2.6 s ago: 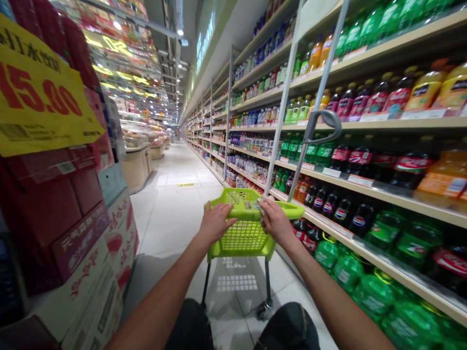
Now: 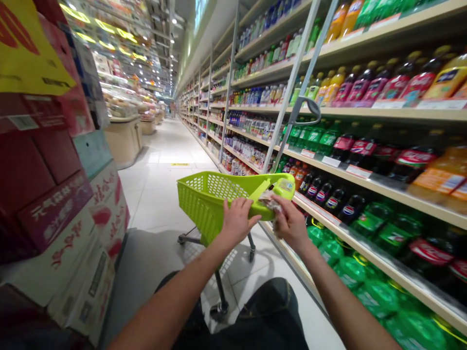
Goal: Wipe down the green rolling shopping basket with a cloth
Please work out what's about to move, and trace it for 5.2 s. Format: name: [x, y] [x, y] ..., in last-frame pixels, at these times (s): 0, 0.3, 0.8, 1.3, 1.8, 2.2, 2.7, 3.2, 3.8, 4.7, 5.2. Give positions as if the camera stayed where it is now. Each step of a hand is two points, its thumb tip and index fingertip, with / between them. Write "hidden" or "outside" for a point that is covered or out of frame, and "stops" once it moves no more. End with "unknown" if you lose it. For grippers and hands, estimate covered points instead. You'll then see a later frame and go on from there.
green rolling shopping basket: [223, 207] [224, 211] [228, 214] [225, 213] [228, 214] [228, 214] [228, 215] [226, 212] [228, 216] stops
small white cloth: [271, 202] [285, 198] [281, 198] [263, 202] [268, 220] [265, 229] [271, 228] [272, 215] [280, 211] [257, 200] [239, 204]
left hand: [260, 216]/[254, 202] [244, 208]/[242, 200] [250, 217]/[250, 203] [242, 220]/[240, 203] [240, 223]/[239, 203] [230, 220]/[230, 202] [229, 223]/[230, 204] [231, 224]/[229, 204] [237, 230]/[236, 208] [227, 230]/[231, 210] [244, 212]/[233, 194]
right hand: [279, 208]/[274, 195] [289, 206]/[283, 194] [276, 210]/[268, 201] [271, 215]/[261, 207] [271, 234]/[261, 226] [269, 240]/[259, 234] [274, 242]/[266, 236] [273, 231]/[264, 224] [278, 226]/[270, 217] [263, 210]/[254, 202] [240, 204]/[238, 196]

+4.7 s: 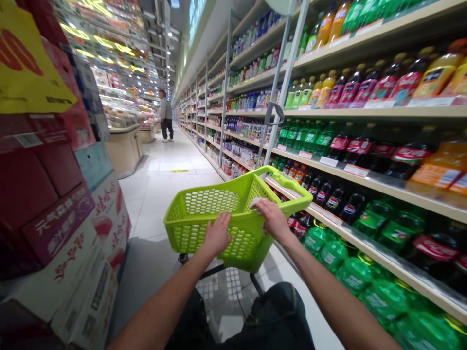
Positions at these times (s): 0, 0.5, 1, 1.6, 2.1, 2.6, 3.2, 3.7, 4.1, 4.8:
green rolling shopping basket: [230, 222] [232, 220] [234, 217] [239, 215] stops
small white cloth: [258, 203] [240, 208] [258, 213] [236, 212] [218, 213] [194, 212] [210, 213] [217, 213] [209, 214] [203, 212]
left hand: [229, 235]/[232, 214] [245, 216]/[233, 198] [253, 220]/[256, 205] [233, 215]/[233, 206] [217, 216]/[217, 208] [197, 218]/[197, 207] [205, 217]/[207, 208] [208, 217]/[212, 207] [200, 220]/[203, 209] [202, 218]/[204, 207]
right hand: [264, 213]/[255, 205] [241, 208]/[239, 200] [264, 207]/[262, 205] [259, 209]/[259, 207] [258, 209]/[258, 207] [257, 211]/[256, 207] [260, 211]/[258, 208] [264, 211]/[262, 208] stops

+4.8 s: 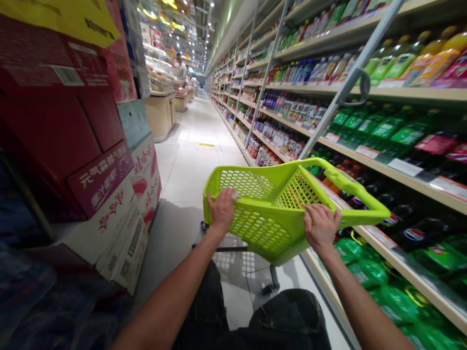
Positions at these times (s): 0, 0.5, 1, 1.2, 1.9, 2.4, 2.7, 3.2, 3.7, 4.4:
small white cloth: [234, 195] [250, 198] [269, 204] [280, 203] [323, 203] [328, 204] [301, 219] [274, 227] [236, 230] [233, 206]
left hand: [233, 201]/[236, 190] [246, 203]/[250, 192] [262, 206]/[266, 196] [269, 215]/[272, 198] [253, 218]/[253, 200] [251, 218]/[254, 201] [250, 218]/[254, 201] [244, 218]/[249, 200] [214, 213]/[224, 194] [210, 209]/[220, 190]
right hand: [306, 213]/[304, 206] [307, 213]/[305, 205] [305, 216]/[302, 202] [274, 216]/[272, 199] [325, 208]/[318, 202] [334, 213]/[325, 205] [304, 233]/[294, 224] [281, 232]/[272, 226] [237, 228]/[231, 224] [238, 218]/[230, 211]

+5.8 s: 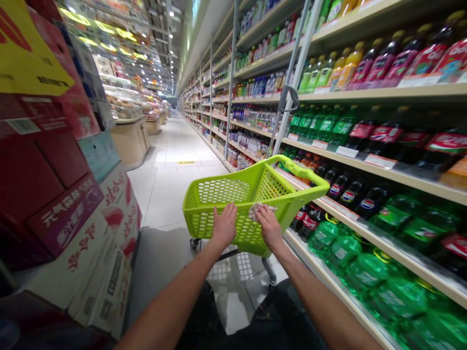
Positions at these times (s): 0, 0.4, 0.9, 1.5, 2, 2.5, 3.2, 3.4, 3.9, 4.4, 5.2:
small white cloth: [258, 211] [272, 207] [284, 209] [281, 215] [266, 208] [252, 204] [225, 229] [218, 213] [207, 215] [205, 229] [240, 217]
left hand: [232, 222]/[238, 206] [236, 224]/[241, 205] [237, 227]/[241, 207] [228, 227]/[229, 205] [226, 229]/[226, 206] [220, 229]/[220, 206] [198, 231]/[200, 209] [195, 232]/[196, 210] [185, 230]/[190, 208] [184, 232]/[193, 208] [213, 226]/[220, 209]
right hand: [262, 220]/[254, 212] [276, 218]/[268, 210] [290, 218]/[282, 208] [289, 223]/[282, 212] [273, 219]/[264, 209] [258, 220]/[249, 210] [228, 233]/[219, 227] [223, 225]/[213, 218] [201, 229]/[193, 224] [202, 235]/[195, 231] [245, 224]/[236, 219]

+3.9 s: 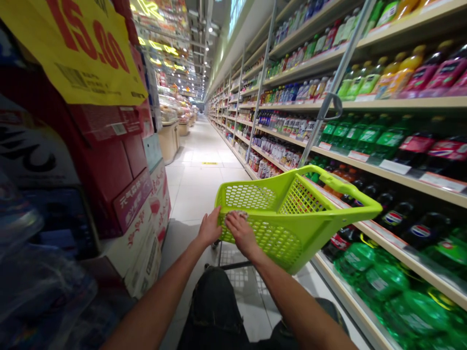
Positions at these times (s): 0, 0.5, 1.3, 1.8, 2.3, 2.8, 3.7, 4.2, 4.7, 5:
green rolling shopping basket: [281, 217] [280, 217] [279, 212] [276, 209] [276, 208] [273, 209] [278, 215] [280, 215] [285, 215] [284, 216]
small white cloth: [237, 216] [234, 229] [269, 223] [281, 230] [296, 221] [336, 194] [287, 208] [300, 213] [274, 203] [285, 216]
left hand: [216, 227]/[221, 207] [215, 229]/[224, 208] [242, 228]/[249, 212] [252, 227]/[257, 209] [267, 227]/[270, 208] [266, 229]/[269, 209] [285, 216]/[285, 200] [294, 217]/[295, 212] [275, 207]/[272, 193] [280, 217]/[284, 209]
right hand: [231, 229]/[224, 223] [231, 234]/[225, 230] [273, 230]/[264, 224] [286, 231]/[277, 225] [302, 228]/[292, 219] [341, 204]/[331, 197] [289, 216]/[282, 196] [310, 222]/[303, 200] [287, 219]/[276, 213] [296, 213]/[289, 208]

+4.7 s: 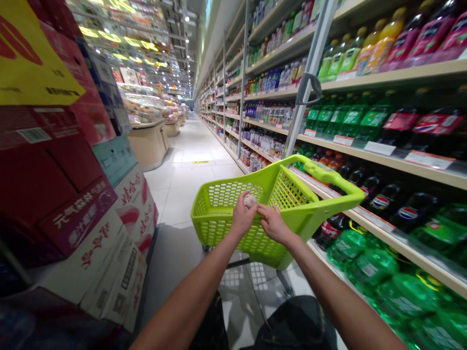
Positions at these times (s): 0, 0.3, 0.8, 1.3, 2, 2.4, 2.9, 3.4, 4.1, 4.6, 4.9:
small white cloth: [250, 201] [262, 214] [251, 216] [238, 216] [220, 224] [228, 230] [228, 226] [223, 222] [247, 230] stops
left hand: [250, 207]/[247, 191] [257, 216]/[261, 207] [245, 219]/[250, 211] [231, 219]/[238, 212] [217, 227]/[223, 219] [222, 235]/[229, 231] [230, 231]/[236, 226] [229, 228]/[235, 223] [250, 240]/[257, 236] [251, 238]/[256, 232] [252, 244]/[259, 239]
right hand: [264, 219]/[251, 213] [274, 210]/[267, 205] [266, 214]/[262, 210] [266, 211]/[267, 214] [255, 222]/[258, 209] [261, 229]/[261, 219] [266, 244]/[263, 235] [277, 244]/[272, 236] [282, 245]/[277, 234] [286, 244]/[281, 231] [287, 244]/[283, 231]

